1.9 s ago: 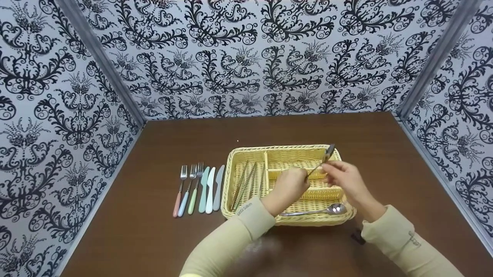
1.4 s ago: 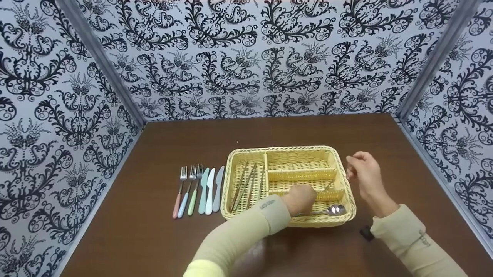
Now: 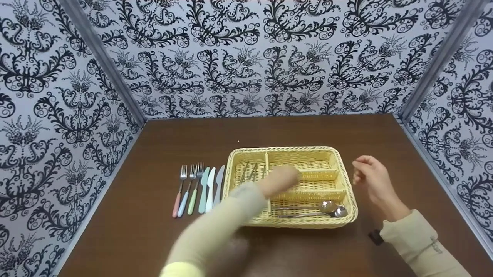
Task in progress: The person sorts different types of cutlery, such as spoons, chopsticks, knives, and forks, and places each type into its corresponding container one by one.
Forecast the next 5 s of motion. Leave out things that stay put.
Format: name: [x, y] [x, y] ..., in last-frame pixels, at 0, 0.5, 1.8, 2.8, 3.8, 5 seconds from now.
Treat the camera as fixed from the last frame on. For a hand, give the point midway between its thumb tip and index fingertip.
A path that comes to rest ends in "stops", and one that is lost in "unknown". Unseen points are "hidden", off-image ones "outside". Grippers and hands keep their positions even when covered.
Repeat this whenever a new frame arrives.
pink-handled fork: [180, 191] [180, 191] [241, 165] [298, 177] [300, 186] [299, 187]
right hand: [356, 164] [368, 167] [321, 180] [296, 183] [297, 187] [371, 198]

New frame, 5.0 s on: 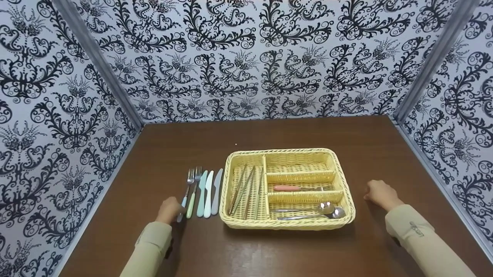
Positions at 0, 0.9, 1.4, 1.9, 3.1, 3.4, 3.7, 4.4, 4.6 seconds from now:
blue-handled fork: [186, 196] [203, 167] [287, 165] [321, 176] [298, 189] [294, 191] [303, 192] stops
left hand: [182, 214] [198, 185] [262, 180] [291, 188] [181, 195] [188, 195] [189, 201] [191, 211] [190, 210]
right hand: [369, 198] [369, 196] [317, 173] [301, 180] [296, 191] [295, 191] [308, 183] [367, 175] [366, 176]

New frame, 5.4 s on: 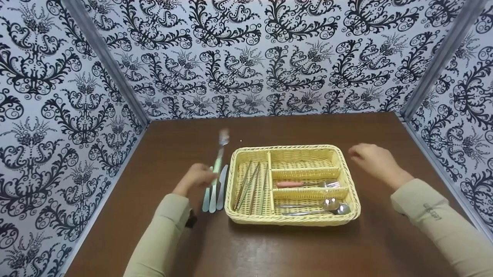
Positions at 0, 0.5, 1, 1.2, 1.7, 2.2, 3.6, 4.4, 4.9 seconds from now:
green-handled fork: [220, 157] [297, 170] [303, 166] [306, 162] [302, 182] [297, 184] [308, 185] stops
mint green knife: [207, 193] [207, 193] [207, 193] [207, 193] [207, 193] [207, 193] [209, 188] [209, 167] [268, 165]
left hand: [217, 180] [283, 194] [281, 184] [255, 169] [215, 179] [209, 185] [207, 201] [208, 182] [264, 179]
right hand: [351, 158] [292, 179] [296, 175] [301, 167] [301, 185] [300, 188] [301, 182] [304, 171] [276, 171]

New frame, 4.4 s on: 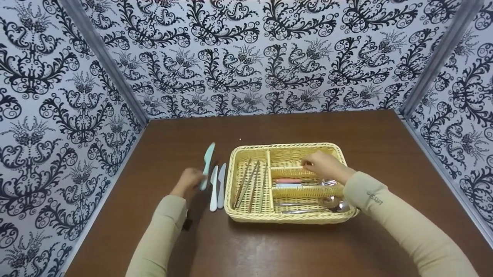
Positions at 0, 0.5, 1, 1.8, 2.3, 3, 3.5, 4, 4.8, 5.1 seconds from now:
mint green knife: [207, 165] [265, 162] [293, 163] [296, 163] [295, 162] stops
white knife: [214, 188] [214, 188] [214, 188] [214, 188] [214, 188] [214, 188] [214, 188] [217, 181] [224, 150] [256, 150]
left hand: [207, 180] [263, 178] [273, 179] [247, 189] [241, 189] [213, 188] [213, 206] [214, 207] [222, 177] [251, 175]
right hand: [303, 169] [275, 169] [285, 173] [299, 163] [299, 163] [308, 166] [314, 186] [316, 189] [309, 169] [291, 165]

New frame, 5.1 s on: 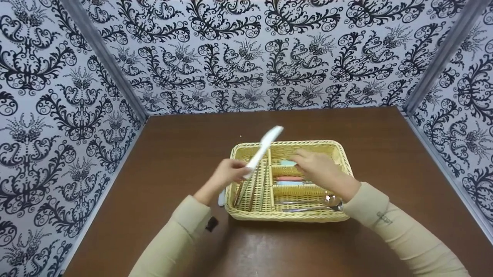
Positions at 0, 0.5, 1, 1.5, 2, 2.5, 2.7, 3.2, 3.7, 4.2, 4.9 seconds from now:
white knife: [260, 152] [294, 164] [292, 155] [298, 161] hidden hidden hidden hidden hidden [298, 157] [298, 160]
left hand: [252, 173] [278, 183] [266, 165] [250, 167] [246, 167] [226, 170] [228, 178] [231, 187] stops
right hand: [293, 163] [286, 173] [289, 160] [303, 161] [305, 162] [317, 151] [317, 156] [302, 163] [303, 167] [305, 161] [308, 165]

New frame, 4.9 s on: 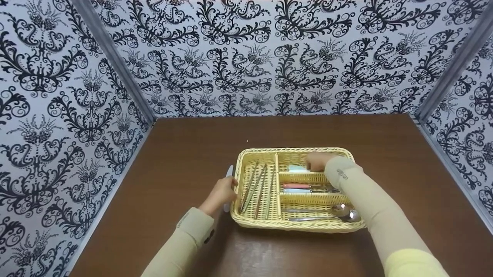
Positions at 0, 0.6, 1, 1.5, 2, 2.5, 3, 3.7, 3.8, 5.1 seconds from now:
pale blue-grey knife: [229, 175] [229, 175] [229, 175] [232, 192] [228, 187] [261, 160] [313, 180] [317, 156] [316, 157] [306, 168]
left hand: [237, 194] [233, 190] [225, 199] [228, 207] [226, 203] [251, 172] [293, 188] [254, 197] [247, 200] [238, 209]
right hand: [316, 172] [314, 153] [358, 183] [373, 188] [367, 188] [332, 174] [304, 177] [308, 158] [309, 159] [310, 168]

